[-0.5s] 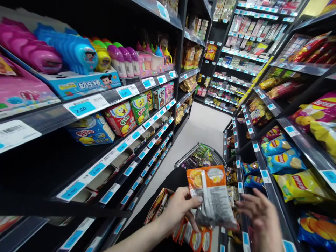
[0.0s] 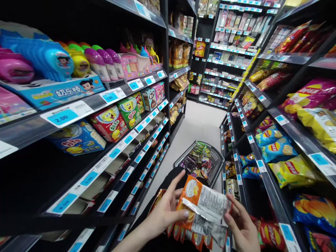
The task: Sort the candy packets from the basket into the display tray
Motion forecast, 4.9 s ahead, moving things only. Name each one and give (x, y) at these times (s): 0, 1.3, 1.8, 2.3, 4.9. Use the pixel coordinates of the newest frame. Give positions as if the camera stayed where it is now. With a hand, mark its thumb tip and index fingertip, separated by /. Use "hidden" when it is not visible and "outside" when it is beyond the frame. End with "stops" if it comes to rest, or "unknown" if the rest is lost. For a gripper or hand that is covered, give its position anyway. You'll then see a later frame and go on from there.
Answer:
orange QQ candy packet: (204, 209) (212, 223) (211, 216) (218, 209) (222, 202)
left hand: (190, 215)/(189, 176) (190, 213)/(200, 209) (193, 202)/(190, 213) (208, 218)/(204, 184) (198, 207)/(200, 203)

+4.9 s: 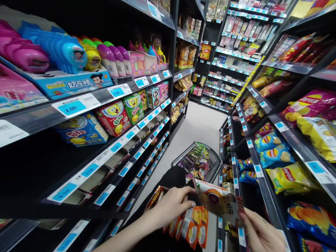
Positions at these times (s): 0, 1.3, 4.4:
orange QQ candy packet: hidden (206, 188) (208, 207)
left hand: (195, 205)/(197, 201) (214, 228)/(217, 215) (192, 191)/(191, 190)
right hand: (242, 214)/(237, 206) (213, 203)/(207, 188) (228, 215)/(224, 208)

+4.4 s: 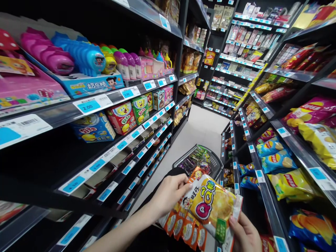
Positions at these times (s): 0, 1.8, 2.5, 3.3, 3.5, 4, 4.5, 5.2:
orange QQ candy packet: (209, 205) (205, 218) (214, 201) (207, 176) (202, 170) hidden hidden hidden
orange QQ candy packet: hidden hidden hidden (173, 206) (175, 199) (200, 199) (188, 186) (202, 205)
left hand: (194, 189)/(192, 189) (197, 200)/(194, 208) (195, 197)/(194, 202) (179, 227)/(170, 228) (176, 211)/(174, 219) (183, 182)/(186, 179) (186, 190)/(193, 182) (190, 212)/(191, 200)

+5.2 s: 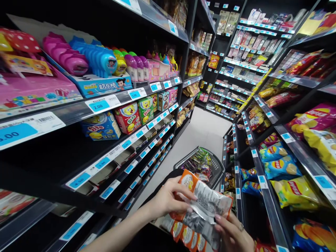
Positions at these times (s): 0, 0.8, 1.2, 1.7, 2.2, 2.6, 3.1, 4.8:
orange QQ candy packet: (204, 206) (206, 215) (207, 204) (219, 219) (210, 207) (211, 210) (205, 215) (225, 228)
left hand: (192, 213)/(194, 201) (184, 205)/(198, 195) (194, 194)/(183, 204) (197, 200)/(200, 189) (201, 213)/(209, 192) (197, 212)/(200, 197) (196, 203)/(191, 202) (202, 207)/(203, 223)
right hand: (219, 224)/(215, 220) (236, 227)/(225, 212) (224, 215)/(225, 222) (219, 213)/(215, 221) (230, 215)/(240, 193) (226, 222)/(226, 215) (227, 212)/(225, 213) unknown

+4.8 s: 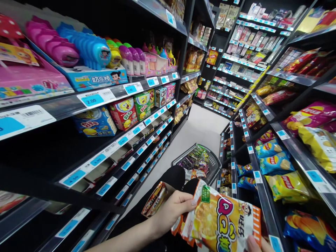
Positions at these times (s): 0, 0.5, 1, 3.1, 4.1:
orange QQ candy packet: (223, 221) (223, 224) (216, 209) (200, 171) hidden
left hand: (200, 202)/(201, 218) (192, 204)/(200, 212) (193, 201)/(194, 193) unknown

